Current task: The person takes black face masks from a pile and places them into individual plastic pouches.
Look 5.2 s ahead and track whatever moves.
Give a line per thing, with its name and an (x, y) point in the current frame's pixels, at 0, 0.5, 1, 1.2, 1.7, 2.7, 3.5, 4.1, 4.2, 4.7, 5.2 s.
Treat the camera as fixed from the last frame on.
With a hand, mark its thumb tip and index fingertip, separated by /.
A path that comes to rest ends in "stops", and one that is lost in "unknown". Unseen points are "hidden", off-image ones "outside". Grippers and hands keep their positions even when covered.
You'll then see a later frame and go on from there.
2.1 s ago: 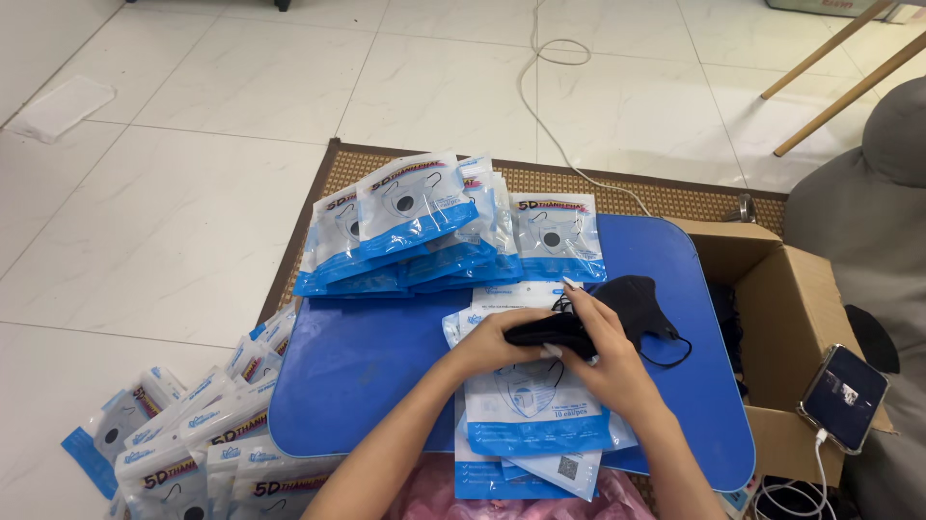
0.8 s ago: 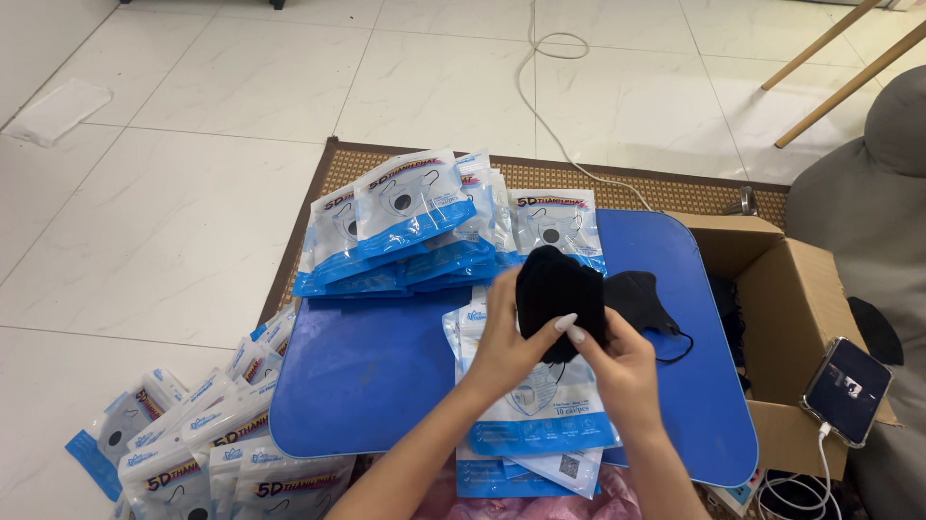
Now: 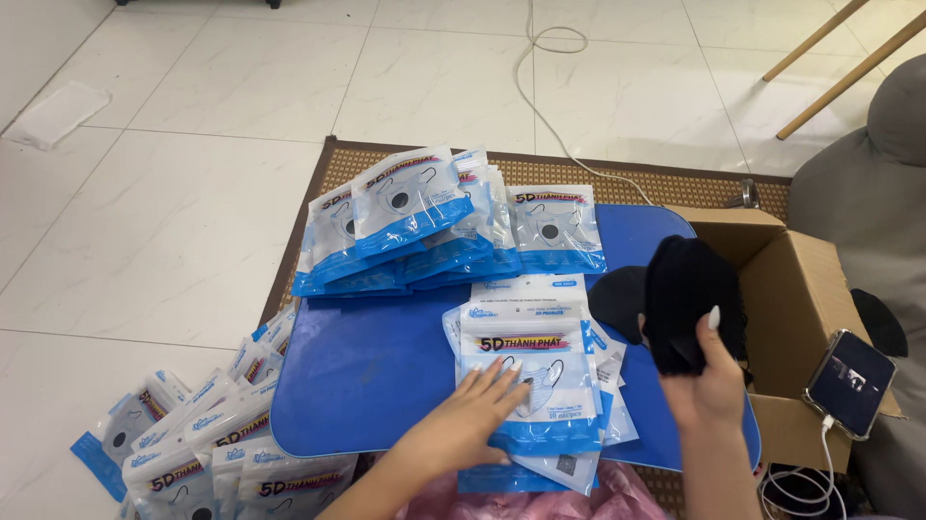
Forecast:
stack of black face masks: (692, 303) (718, 307) (731, 310) (733, 312) (718, 309) (624, 376) (630, 381) (656, 340) (656, 340) (638, 345) (620, 367)
blue and white plastic pouch: (525, 376) (528, 373) (512, 313) (502, 340) (471, 330) (504, 352) stops
blue and white plastic pouch: hidden hidden hidden (526, 393) (530, 455) stops
left hand: (504, 464)/(530, 386) (472, 428)/(512, 405) (466, 372)/(475, 354) (439, 333)/(449, 315) (390, 335)/(374, 304) (565, 407)/(550, 351) (566, 393)/(546, 336) (566, 391)/(539, 326) (552, 391)/(540, 335) (556, 353)/(543, 324) (559, 338)/(546, 306)
right hand: (713, 311)/(692, 287) (738, 313)/(717, 287) (753, 317)/(731, 292) (754, 318)/(733, 295) (738, 317)/(718, 292) (631, 366)/(626, 370) (636, 371)/(631, 373) (669, 344)/(679, 309) (669, 342)/(708, 295) (649, 352)/(640, 323) (636, 367)/(616, 334)

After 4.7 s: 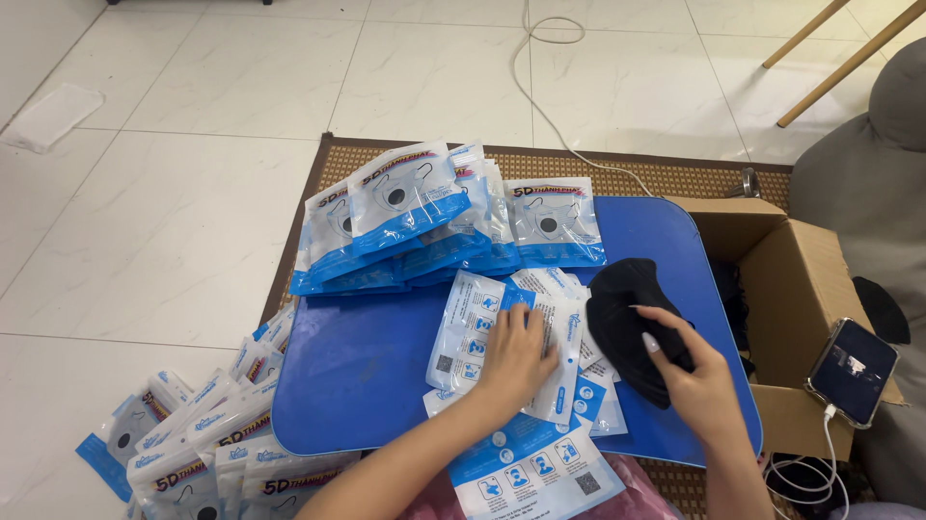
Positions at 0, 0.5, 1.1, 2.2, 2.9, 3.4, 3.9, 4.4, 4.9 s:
stack of black face masks: (637, 337) (619, 359) (640, 331) (602, 350) (627, 343) (604, 352) (614, 362) hidden hidden
blue and white plastic pouch: (503, 341) (502, 339) (503, 341) (520, 340) (524, 302) (508, 304) (550, 306) (569, 316) (578, 310)
left hand: (555, 346)/(541, 317) (558, 331)/(545, 299) (568, 334)/(548, 299) (558, 342)/(559, 325) (525, 354)/(521, 341) (542, 331)/(531, 336) (584, 354)/(579, 365) (607, 374)/(596, 386) (584, 375)/(578, 380)
right hand: (647, 343)/(638, 314) (635, 358)/(614, 326) (650, 339)/(646, 309) (597, 348)/(585, 323) (610, 331)/(611, 310) (621, 354)/(610, 329) (599, 351)/(593, 334) (620, 362)/(608, 355) (601, 358)/(596, 364)

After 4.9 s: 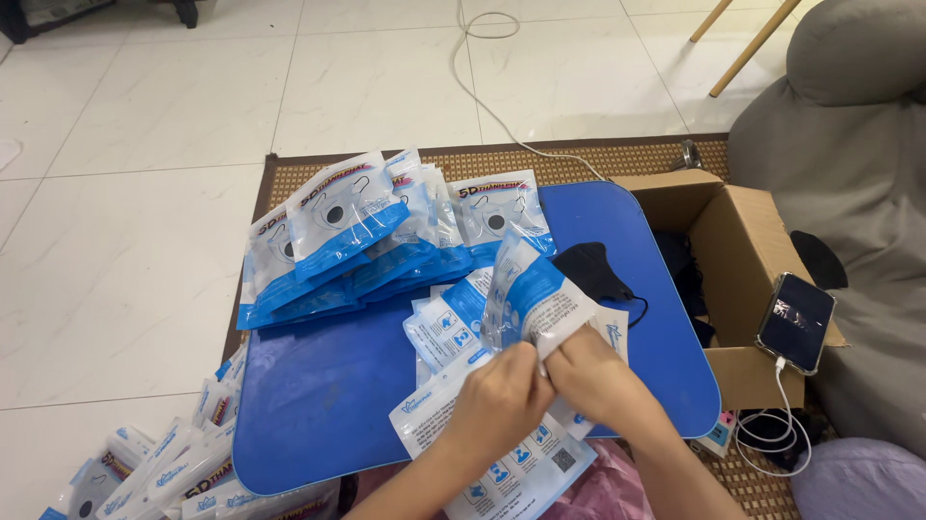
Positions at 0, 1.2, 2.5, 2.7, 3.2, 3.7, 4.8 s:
blue and white plastic pouch: (532, 303) (483, 335) (500, 206) (475, 221) (486, 199) stops
blue and white plastic pouch: (489, 433) (489, 433) (489, 433) (479, 428) (460, 369) (466, 333) (466, 333)
left hand: (538, 368)/(532, 375) (457, 332)/(388, 274) (401, 351)/(402, 333) (475, 430)/(433, 330) (451, 361)/(416, 314) (454, 357)/(428, 314) (444, 402)/(419, 356)
right hand: (554, 349)/(551, 355) (585, 317)/(565, 290) (533, 194)/(558, 178) (523, 204)/(521, 194) (638, 237)/(644, 225) (676, 249)/(706, 264) (667, 251)/(708, 254)

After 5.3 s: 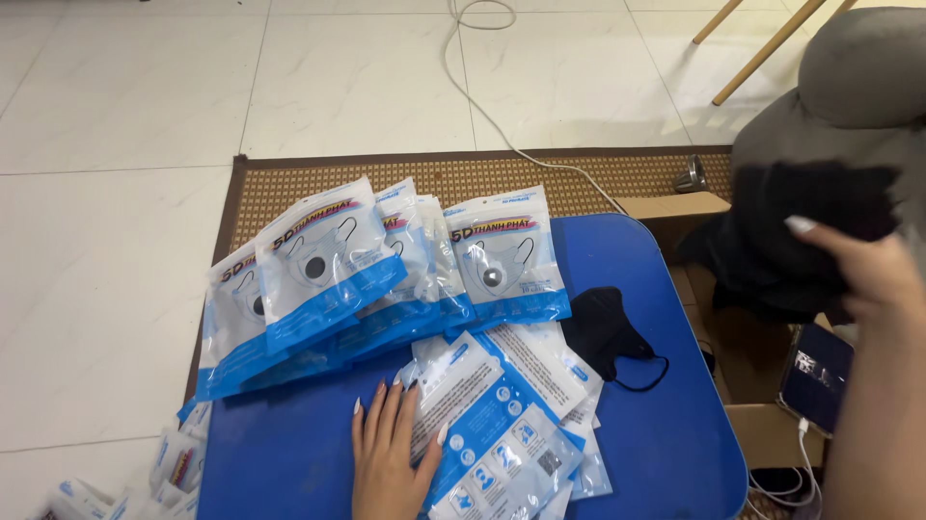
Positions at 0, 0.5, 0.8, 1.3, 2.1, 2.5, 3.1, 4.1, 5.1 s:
large bundle of black face masks: (793, 238) (645, 284) (632, 283) (632, 277) (637, 277) (627, 284) (705, 217) (633, 297) (635, 300)
small stack of black face masks: hidden hidden hidden hidden (512, 312) (489, 327) (479, 329) (468, 329) (474, 323)
left hand: (436, 435)/(415, 387) (457, 393)/(442, 349) (453, 389)/(440, 345) (464, 354)/(459, 315) (499, 312)/(510, 307) (474, 327)/(478, 313) (484, 364)/(468, 321) (453, 328)/(459, 315) (459, 322)/(468, 315)
right hand: (795, 225)/(813, 194) (653, 265)/(652, 262) (632, 277)/(714, 256) (628, 293)/(647, 255) (596, 336)/(581, 309) (625, 300)/(631, 254) (805, 189)/(811, 156) (603, 281)/(554, 256) (563, 324)/(553, 313)

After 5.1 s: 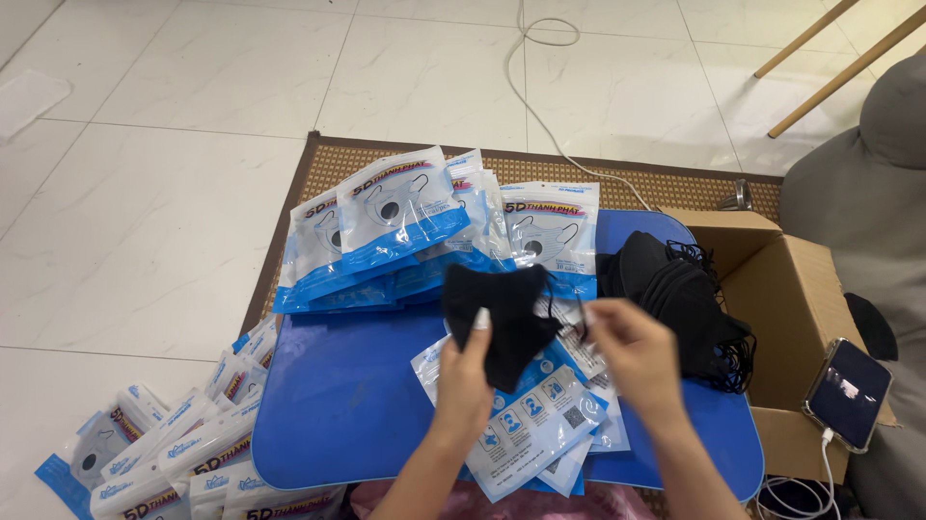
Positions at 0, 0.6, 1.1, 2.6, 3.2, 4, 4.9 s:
small stack of black face masks: (498, 318) (487, 321) (497, 325) (514, 331) stops
black face mask: hidden (677, 317) (750, 317) (527, 334) stops
left hand: (483, 315)/(490, 309) (476, 320)/(482, 306) (485, 324)/(491, 309) (503, 329)/(507, 310) stops
right hand: (589, 324)/(578, 312) (647, 346)/(692, 314) (778, 354)/(783, 335) (638, 348)/(692, 316) (645, 351)/(697, 313) (655, 356)/(693, 318) (650, 360)/(705, 312)

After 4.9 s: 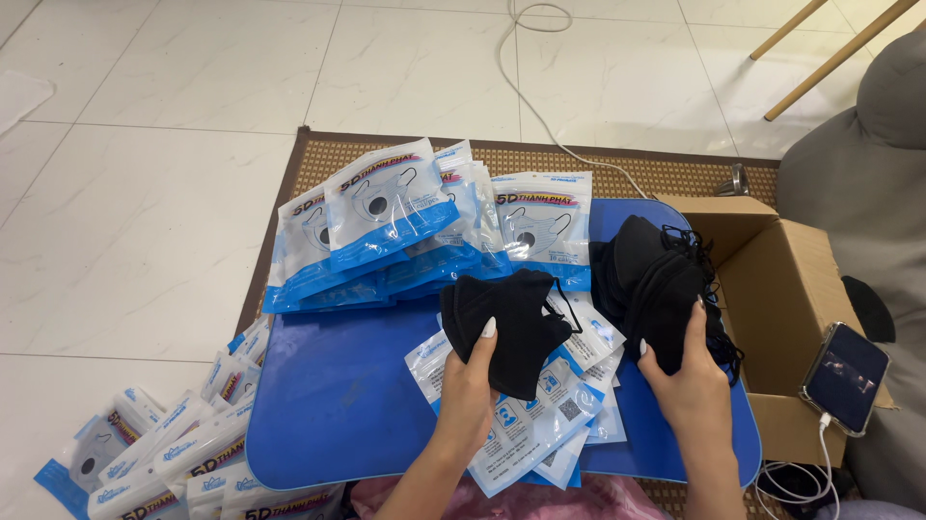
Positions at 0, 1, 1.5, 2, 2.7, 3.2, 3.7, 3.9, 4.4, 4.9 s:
small stack of black face masks: (505, 328) (537, 329) (544, 325) (521, 331) (519, 331) (514, 326) (505, 324) stops
black face mask: hidden hidden hidden (663, 308) (752, 282) (517, 323) stops
left hand: (492, 326)/(499, 307) (507, 326)/(549, 308) (522, 334)/(551, 365) (507, 327)/(511, 304) (504, 328)/(510, 309) (500, 322)/(516, 305) (489, 323)/(498, 304) stops
right hand: (645, 350)/(699, 300) (526, 398)/(531, 331) (568, 377)/(550, 337) (629, 333)/(696, 298) (757, 346)/(778, 312) (560, 372)/(561, 322) (639, 338)/(685, 306) (668, 338)/(705, 299) (673, 348)/(708, 302) (674, 357)/(701, 303)

